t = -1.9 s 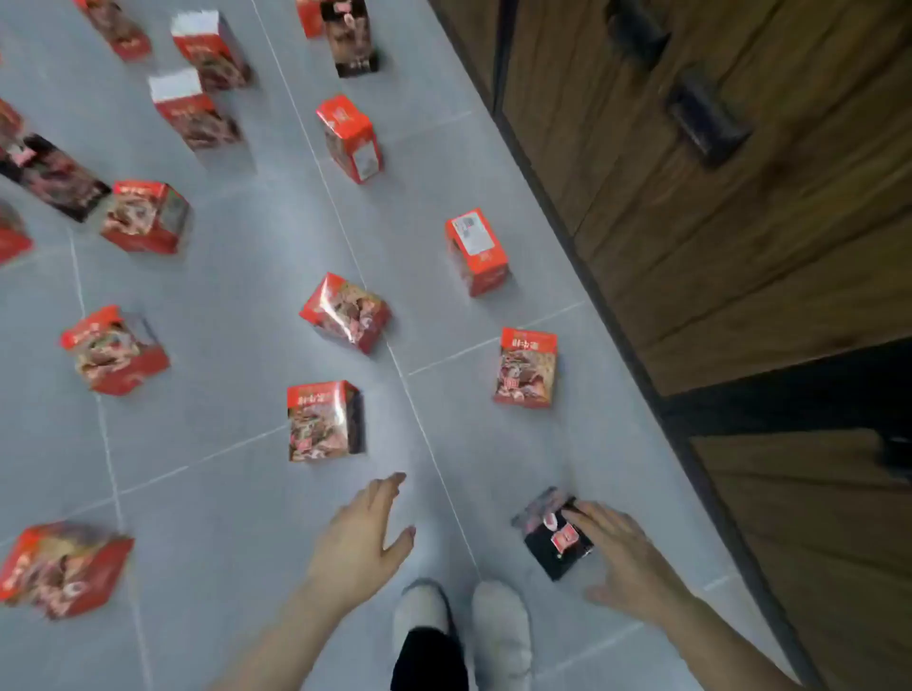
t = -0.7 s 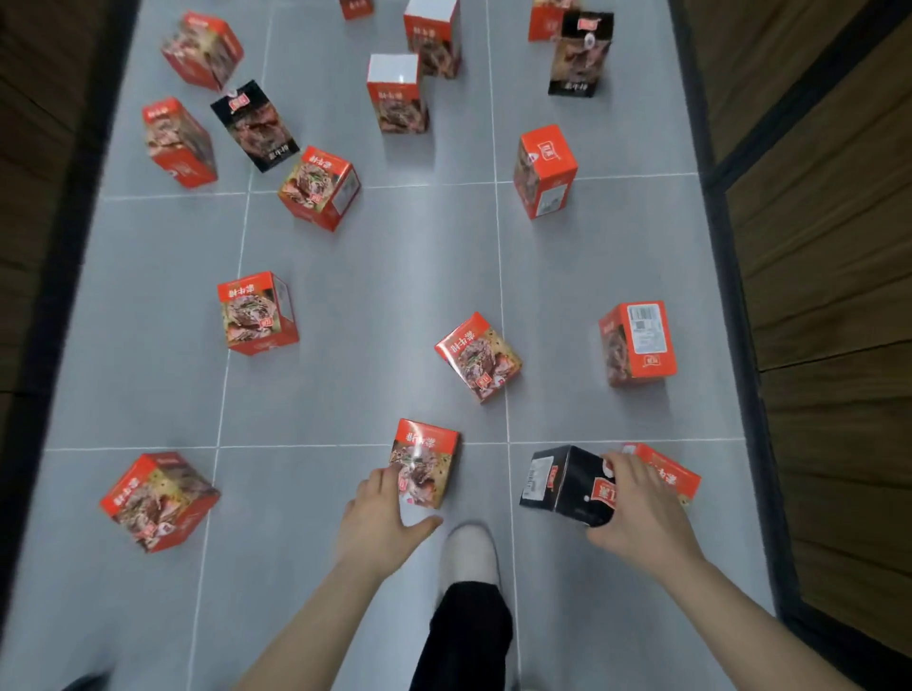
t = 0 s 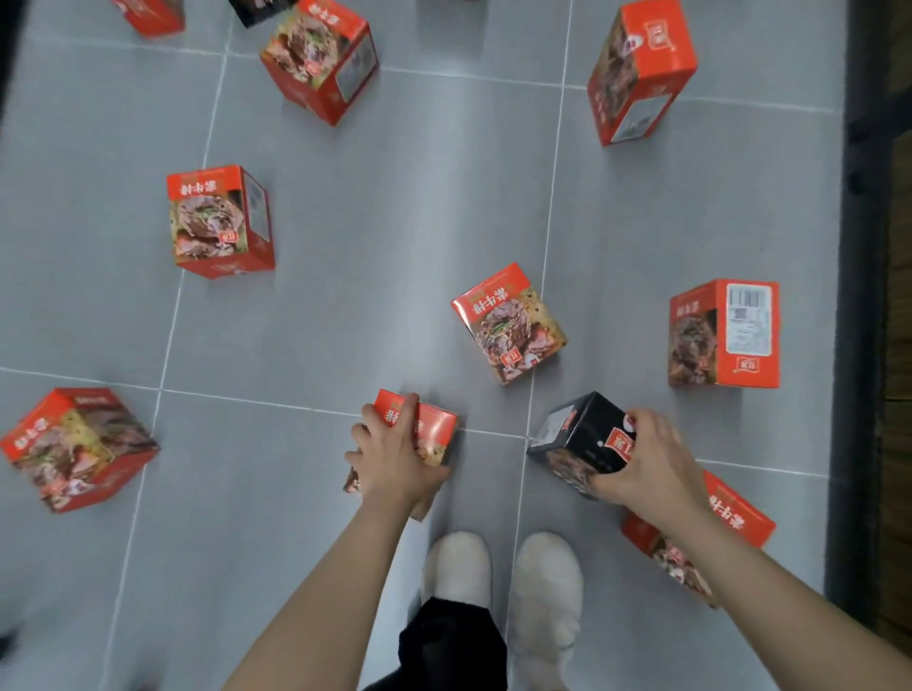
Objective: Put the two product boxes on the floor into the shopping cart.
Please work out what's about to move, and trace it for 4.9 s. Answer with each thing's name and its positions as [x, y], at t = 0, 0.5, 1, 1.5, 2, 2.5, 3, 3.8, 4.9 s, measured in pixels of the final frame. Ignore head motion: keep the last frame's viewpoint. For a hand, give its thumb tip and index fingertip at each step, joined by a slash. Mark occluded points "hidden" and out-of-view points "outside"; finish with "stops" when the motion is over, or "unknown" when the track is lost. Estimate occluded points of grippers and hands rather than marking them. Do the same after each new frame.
black product box: [584, 445] [720, 359] hidden hidden hidden hidden hidden outside outside

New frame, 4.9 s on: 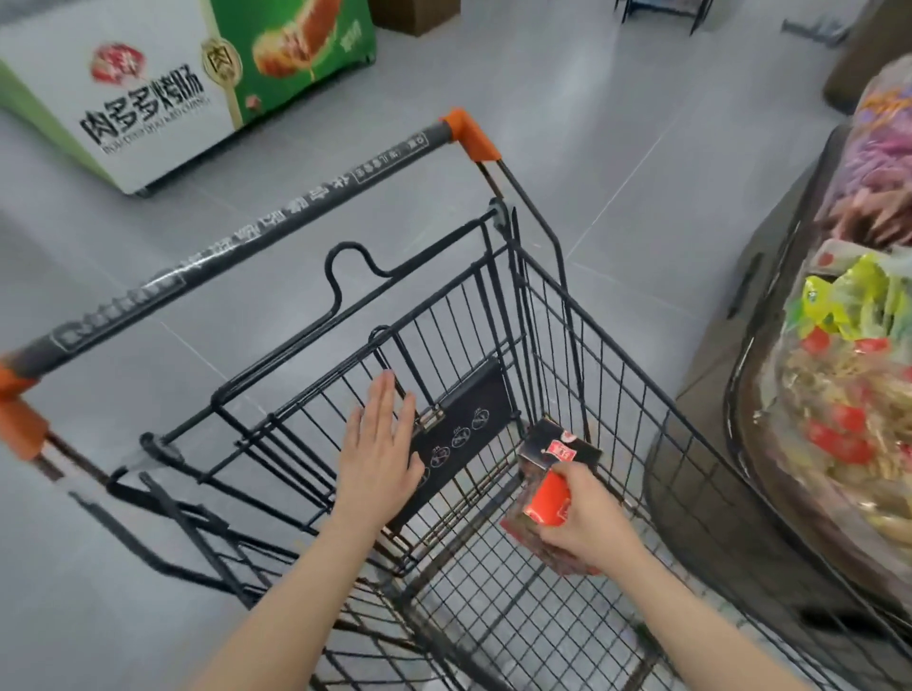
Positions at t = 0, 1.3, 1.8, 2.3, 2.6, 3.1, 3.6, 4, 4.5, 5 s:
red product box: [549, 516] [537, 519] [557, 542] stops
left hand: [411, 461]/[400, 395] [440, 535]/[437, 473] [469, 605]/[465, 529] outside outside unknown
right hand: [526, 531]/[548, 467] [526, 551]/[550, 474] [678, 645]/[696, 585] outside unknown

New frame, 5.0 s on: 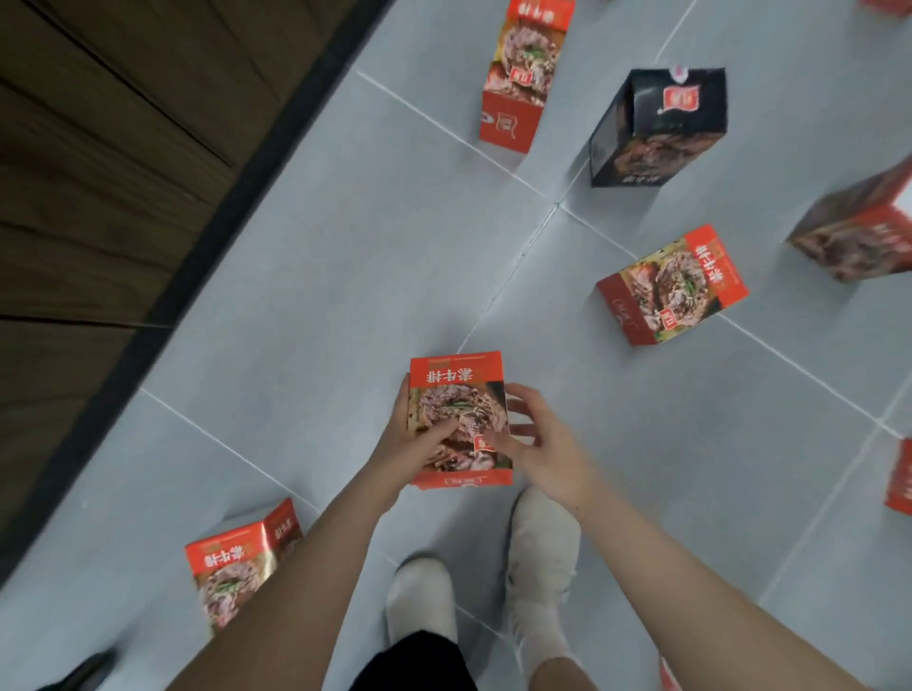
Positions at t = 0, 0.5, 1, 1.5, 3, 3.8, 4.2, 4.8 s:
red product box: [459, 419] [358, 445] [331, 479] [14, 679] hidden hidden hidden hidden
red product box: [239, 567] [239, 567] [241, 562] outside hidden hidden hidden hidden
left hand: [463, 418]/[432, 371] [312, 484]/[280, 470] [305, 577]/[204, 559] outside unknown
right hand: [485, 437]/[497, 393] [371, 466]/[386, 397] [339, 476]/[338, 432] [23, 665]/[88, 506] unknown

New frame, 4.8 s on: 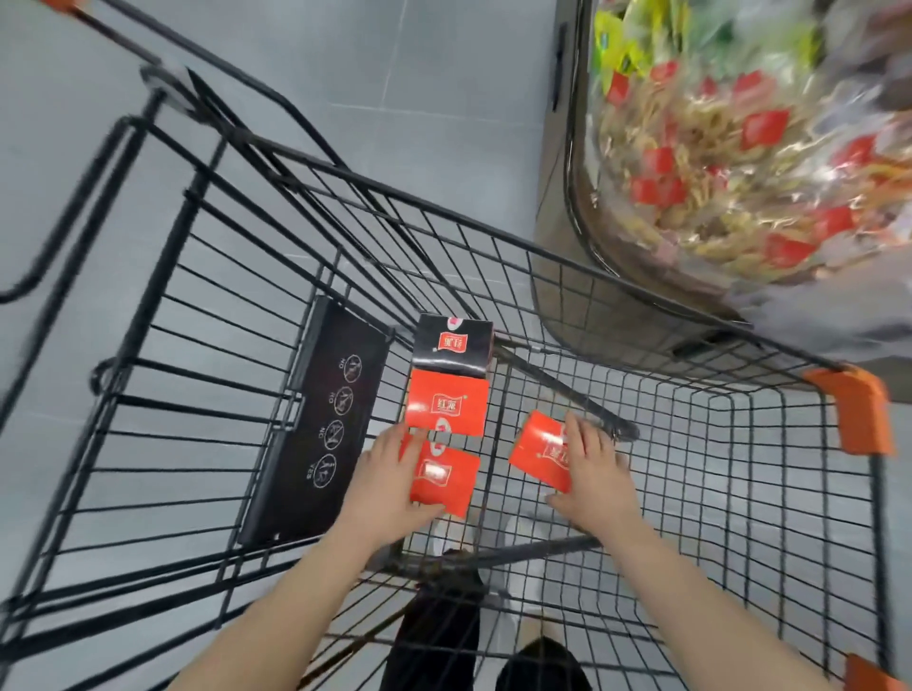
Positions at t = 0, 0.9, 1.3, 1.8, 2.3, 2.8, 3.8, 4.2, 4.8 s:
red product box: [549, 450] [500, 548] [409, 532] [392, 533] [418, 581] stops
red product box: [439, 476] [419, 458] stops
left hand: [445, 501]/[427, 428] [374, 482]/[359, 425] [285, 484]/[275, 422] [297, 481]/[288, 424] [578, 493]/[598, 430] outside outside outside outside
right hand: [544, 490]/[573, 411] [511, 576]/[505, 491] [420, 586]/[430, 501] [420, 535]/[423, 469] [737, 549]/[755, 494] outside outside outside outside

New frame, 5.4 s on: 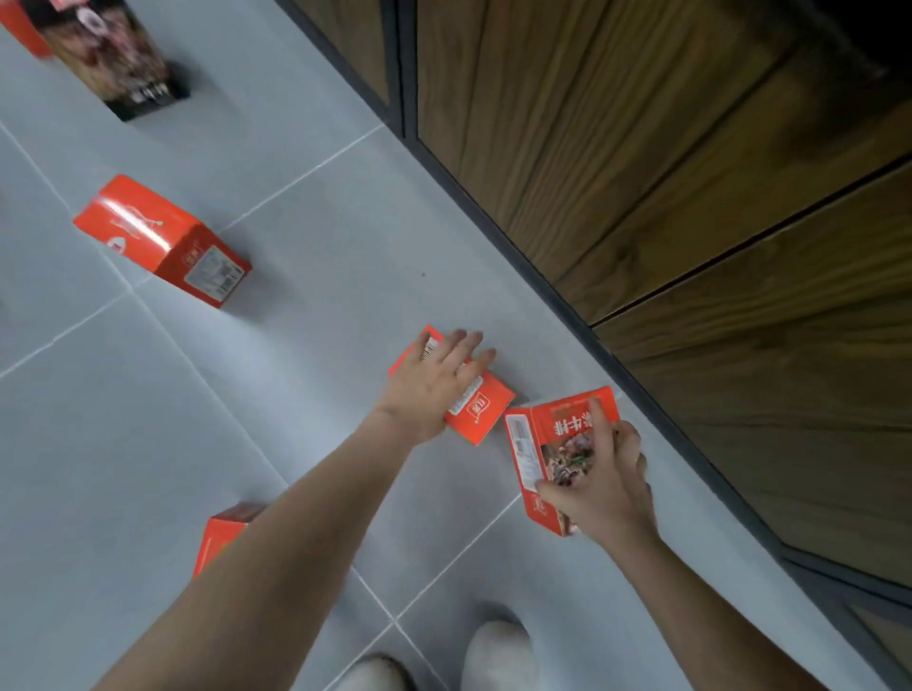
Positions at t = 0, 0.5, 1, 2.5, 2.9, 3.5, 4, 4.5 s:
red product box: [564, 456] [627, 499] hidden hidden hidden hidden hidden hidden
red product box with barcode label: [459, 388] [381, 432] hidden hidden hidden hidden hidden hidden
left hand: [444, 408]/[489, 344] [366, 482]/[413, 386] unknown
right hand: [535, 481]/[600, 402] [592, 538]/[684, 408] unknown

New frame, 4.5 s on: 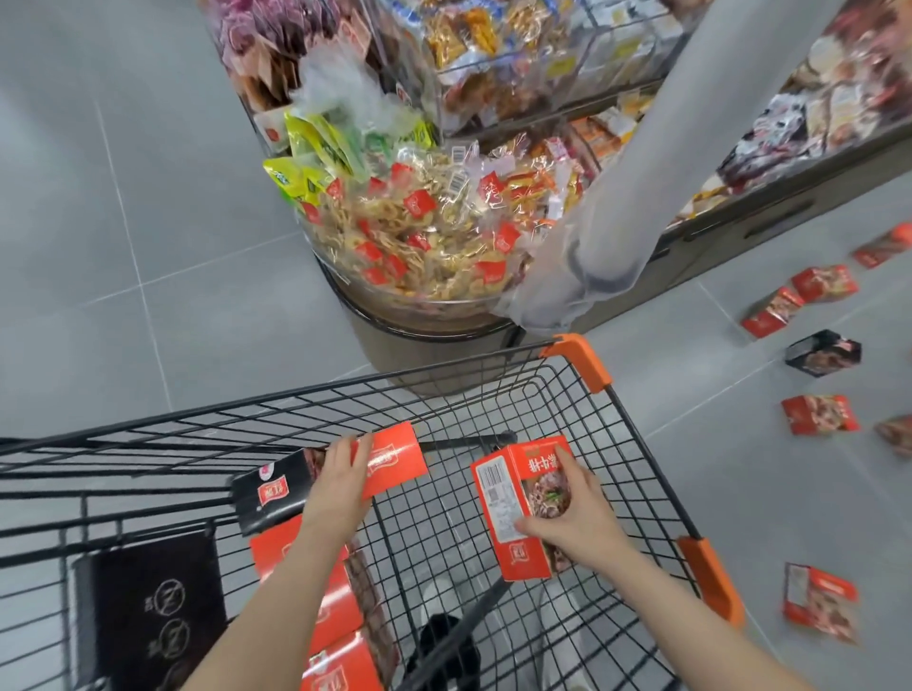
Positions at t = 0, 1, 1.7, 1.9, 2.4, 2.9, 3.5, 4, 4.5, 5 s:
red product box: [526, 506] [510, 521] [377, 549] [354, 532] [346, 524] [414, 549] hidden hidden hidden hidden
red product box with barcode label: [388, 459] [351, 465] [351, 465] [351, 465] [351, 465] [351, 465] hidden hidden hidden hidden
left hand: [357, 496]/[364, 428] [461, 553]/[429, 455] [326, 597]/[298, 533] [323, 600]/[299, 540] [315, 573]/[289, 517] [512, 449]/[506, 393] outside outside outside [897, 566]/[872, 548]
right hand: [518, 526]/[558, 440] [546, 550]/[517, 458] [416, 563]/[383, 492] [393, 550]/[368, 489] [381, 536]/[360, 475] [610, 469]/[620, 408] outside outside outside outside

